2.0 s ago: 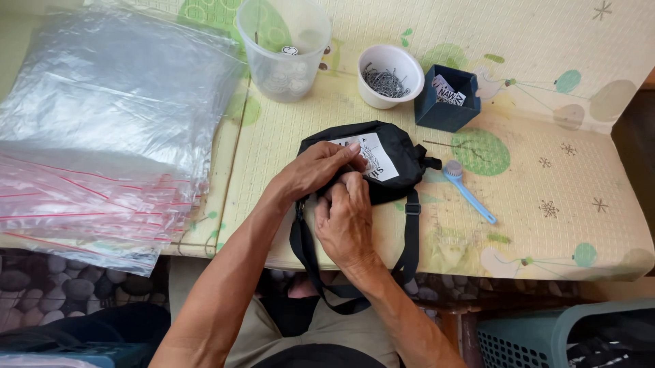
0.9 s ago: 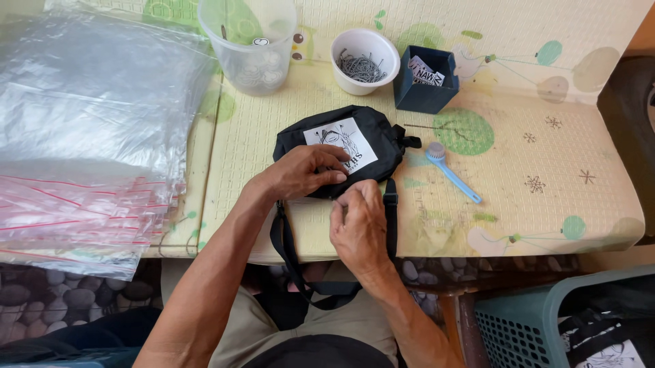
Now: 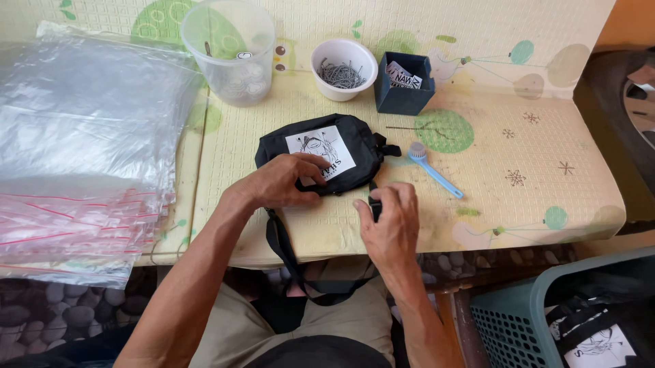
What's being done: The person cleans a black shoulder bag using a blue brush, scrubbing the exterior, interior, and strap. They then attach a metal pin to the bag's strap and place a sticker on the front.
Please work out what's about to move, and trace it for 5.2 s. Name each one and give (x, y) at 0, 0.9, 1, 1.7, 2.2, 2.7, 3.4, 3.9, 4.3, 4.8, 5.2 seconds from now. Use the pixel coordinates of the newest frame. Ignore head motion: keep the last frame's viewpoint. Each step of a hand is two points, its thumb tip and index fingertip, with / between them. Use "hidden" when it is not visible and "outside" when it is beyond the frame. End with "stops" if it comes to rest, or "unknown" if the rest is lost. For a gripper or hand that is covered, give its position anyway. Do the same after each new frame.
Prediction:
black shoulder bag with white label: (319, 155) (316, 159) (316, 158) (316, 160) (318, 163) (317, 165) (313, 163) (312, 166) stops
left hand: (319, 201)/(324, 187) (347, 180)/(346, 177) (346, 181)/(344, 177) (350, 181)/(352, 179) (354, 181)/(351, 178) (353, 182)/(349, 181) (349, 183)/(354, 182) (347, 186)/(348, 180) (347, 183)/(348, 177) (348, 184)/(350, 178) (343, 185)/(345, 180)
right hand: (357, 200)/(372, 200) (373, 178)/(381, 178) (369, 198)/(387, 198) (369, 181)/(382, 175) (371, 203)/(392, 200) (364, 213)/(371, 203) (367, 180)/(371, 179) (355, 184)/(386, 174) (357, 202)/(369, 196) (374, 190)/(382, 188) (368, 186)/(374, 184)

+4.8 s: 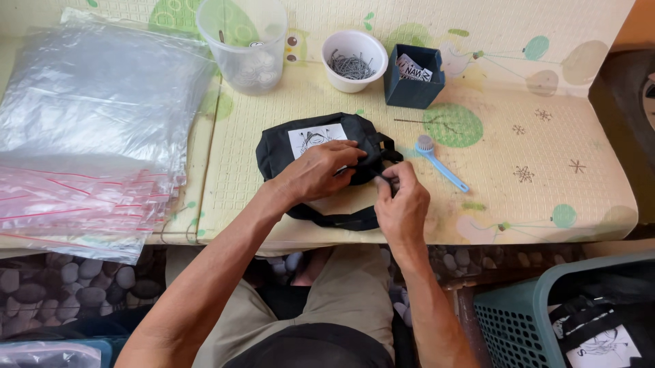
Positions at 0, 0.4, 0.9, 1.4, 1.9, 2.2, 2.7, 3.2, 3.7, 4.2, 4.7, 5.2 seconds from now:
left hand: (353, 172)/(355, 166) (348, 173)/(350, 168) (350, 175)/(351, 169) (350, 182)/(348, 178) (352, 180)/(349, 176) (355, 181)/(353, 177) (353, 180)/(352, 177) (351, 180)/(351, 175) (362, 177)/(360, 174) (357, 174)/(357, 171) stops
right hand: (379, 178)/(387, 176) (372, 174)/(378, 172) (364, 181)/(362, 176) (365, 178)/(391, 162) (376, 187)/(384, 184) (383, 168)/(388, 167) (369, 185)/(376, 183) (382, 161)/(386, 156) (373, 180)/(388, 175) (368, 185)/(383, 175) (367, 179)/(379, 171) (377, 184)/(390, 170)

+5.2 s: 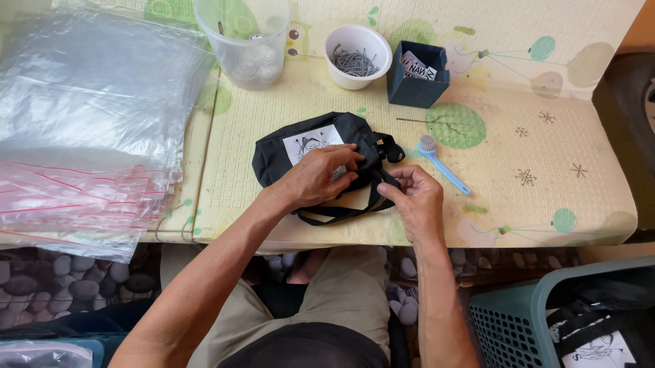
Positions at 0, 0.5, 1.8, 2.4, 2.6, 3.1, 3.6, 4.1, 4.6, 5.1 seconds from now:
right hand: (378, 185)/(392, 171) (392, 186)/(400, 180) (378, 169)/(381, 160) (370, 172)/(365, 181) (379, 168)/(394, 171) (374, 182)/(386, 174) (383, 175)/(386, 175) (344, 198)/(349, 202) (345, 200)/(348, 200) (374, 183)/(381, 185)

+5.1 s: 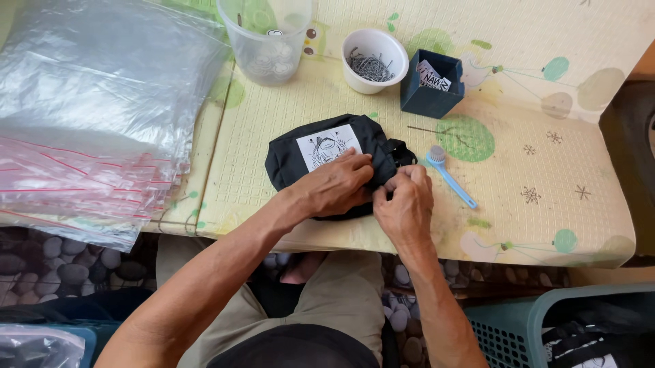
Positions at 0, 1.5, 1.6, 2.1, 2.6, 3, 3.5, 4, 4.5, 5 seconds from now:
left hand: (366, 192)/(369, 181) (361, 191)/(359, 186) (361, 192)/(360, 188) (361, 191)/(358, 188) (362, 192)/(357, 189) (370, 192)/(372, 187) (373, 190)/(371, 187) (389, 180)/(374, 177) (380, 176)/(368, 177) (384, 180)/(368, 181)
right hand: (382, 190)/(389, 192) (381, 194)/(398, 186) (390, 190)/(398, 183) (396, 189)/(396, 185) (385, 191)/(391, 194) (386, 191)/(389, 193) (396, 189)/(398, 194) (390, 191)/(391, 195) (387, 197)/(395, 192) (393, 182)/(397, 184)

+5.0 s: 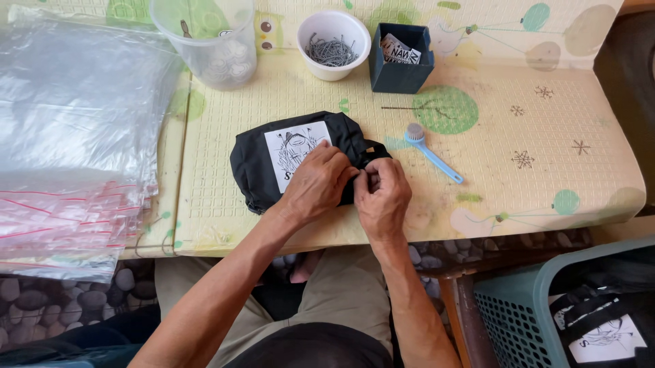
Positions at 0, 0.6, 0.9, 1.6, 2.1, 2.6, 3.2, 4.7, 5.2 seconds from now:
left hand: (357, 169)/(343, 171) (356, 167)/(342, 171) (356, 166)/(343, 171) (359, 170)/(342, 171) (343, 190)/(341, 183) (343, 187)/(342, 184) (342, 185)/(342, 181) (323, 188)/(333, 184) (315, 186)/(306, 158)
right hand: (366, 170)/(369, 172) (363, 175)/(357, 177) (356, 182)/(356, 177) (356, 192)/(364, 184) (370, 174)/(371, 174) (367, 175)/(363, 173) (352, 187)/(359, 180) (344, 178)/(350, 173) (325, 177)/(330, 177)

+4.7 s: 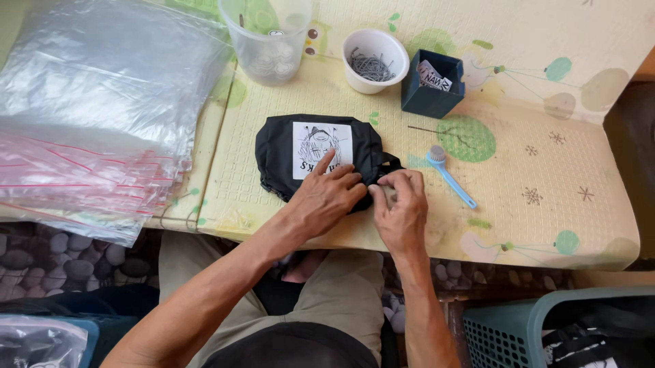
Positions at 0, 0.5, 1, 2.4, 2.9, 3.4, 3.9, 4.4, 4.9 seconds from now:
thin gray metal pin: hidden hidden hidden hidden (362, 60) (383, 35) (354, 151) (345, 150) (355, 145)
left hand: (348, 192)/(358, 190) (346, 189)/(340, 161) (341, 186)/(339, 161) (330, 171)/(316, 145) (329, 169)/(318, 148) (324, 162)/(314, 140) (347, 169)/(336, 153) (339, 139)/(326, 130) (353, 138)/(338, 125)
right hand: (373, 186)/(379, 182) (355, 182)/(358, 183) (351, 184)/(355, 182) (368, 45)/(369, 42) (359, 55)/(359, 53) (395, 19)/(392, 25) (366, 136)/(366, 144) (360, 155)/(358, 161) (374, 137)/(355, 139)

